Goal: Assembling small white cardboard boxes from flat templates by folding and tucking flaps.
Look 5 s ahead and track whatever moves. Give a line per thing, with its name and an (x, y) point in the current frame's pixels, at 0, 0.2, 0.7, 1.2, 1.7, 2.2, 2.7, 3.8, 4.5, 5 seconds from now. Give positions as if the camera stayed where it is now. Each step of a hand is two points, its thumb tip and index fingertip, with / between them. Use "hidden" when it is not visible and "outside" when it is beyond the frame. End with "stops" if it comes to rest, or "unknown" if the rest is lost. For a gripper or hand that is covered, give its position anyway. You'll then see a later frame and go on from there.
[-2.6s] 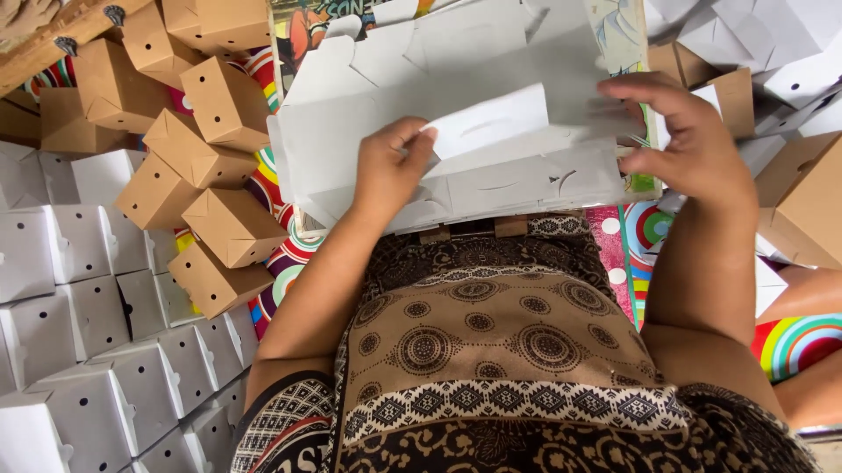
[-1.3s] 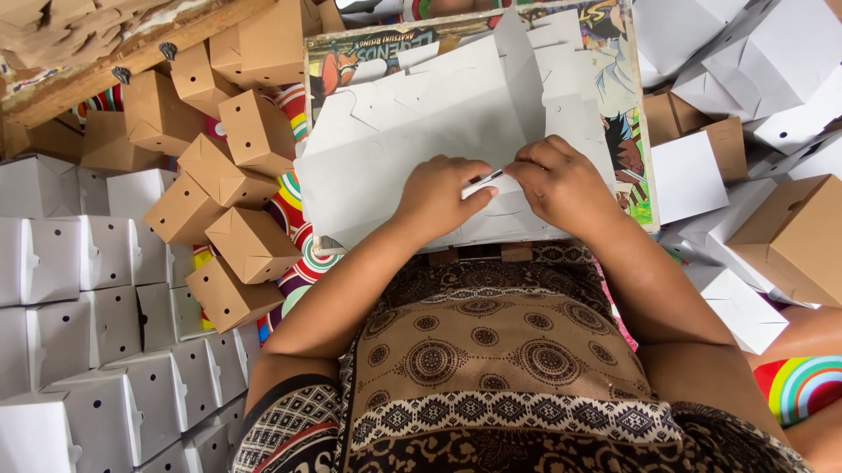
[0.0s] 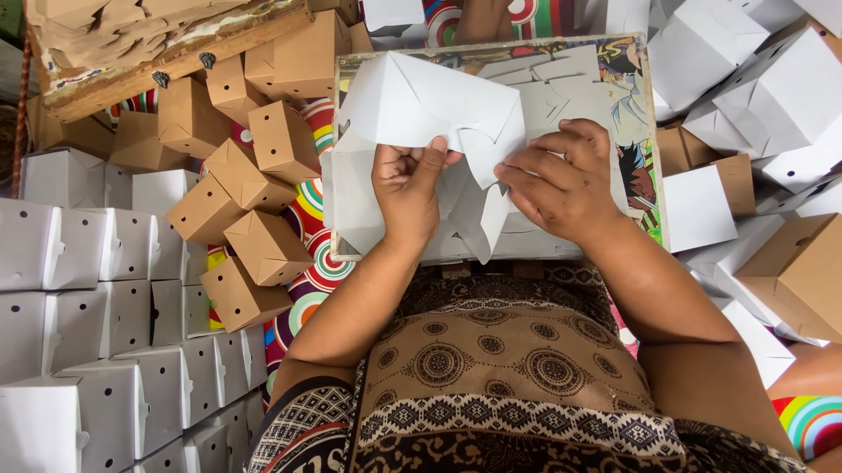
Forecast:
white cardboard box template: (437, 131) (446, 133) (447, 133) (495, 163) (508, 157) (537, 118) (508, 116) (470, 111) (467, 156) (489, 165)
left hand: (441, 142)/(429, 135) (466, 155)/(450, 137) (494, 187)/(481, 145) (453, 243)/(467, 220) (472, 212)/(481, 210) (477, 161)/(487, 171) (513, 171)/(516, 179) (444, 121)/(429, 128) (540, 183)/(538, 179) (443, 174)/(408, 140)
right hand: (508, 167)/(499, 173) (518, 156)/(505, 164) (523, 124)/(515, 118) (549, 119)/(560, 113) (560, 228)/(546, 209) (594, 146)/(602, 155) (538, 178)/(545, 190) (511, 171)/(507, 162) (534, 154)/(541, 156) (573, 159)/(600, 132)

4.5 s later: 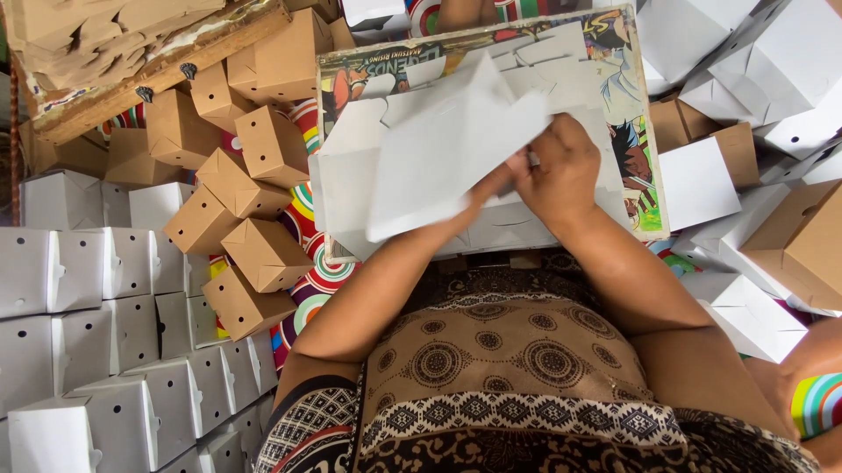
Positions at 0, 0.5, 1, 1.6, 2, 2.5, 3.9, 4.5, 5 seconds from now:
white cardboard box template: (447, 147) (471, 154) (474, 152) (476, 148) (477, 145) (477, 140) (522, 100) hidden hidden
white cardboard box template: (469, 167) (469, 167) (469, 167) (469, 167) (469, 167) (469, 167) (469, 167) (469, 167) (491, 149)
left hand: (522, 169)/(520, 165) (425, 168)/(386, 136) (422, 158)/(417, 136) (419, 164)/(416, 138) (425, 173)/(421, 142) (449, 194)/(432, 134) (449, 200)/(436, 155) (492, 244)/(497, 225) (465, 213)/(468, 211)
right hand: (517, 139)/(524, 140) (558, 141)/(583, 111) (535, 139)/(529, 140) (530, 140)/(522, 106) (524, 156)/(521, 112) (512, 170)/(517, 103) (583, 85)/(571, 81) (595, 200)/(597, 160) (594, 227)/(589, 196)

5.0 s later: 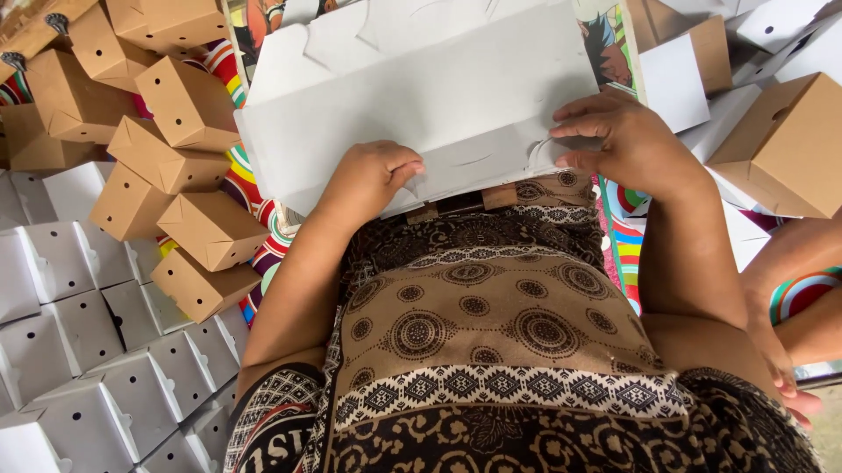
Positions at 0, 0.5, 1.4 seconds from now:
white cardboard box template: (421, 99) (402, 109) (371, 99)
left hand: (419, 170)/(421, 167) (361, 152)/(363, 155) (391, 157)/(391, 158)
right hand: (561, 169)/(554, 134) (542, 178)/(531, 144) (556, 95)/(574, 90)

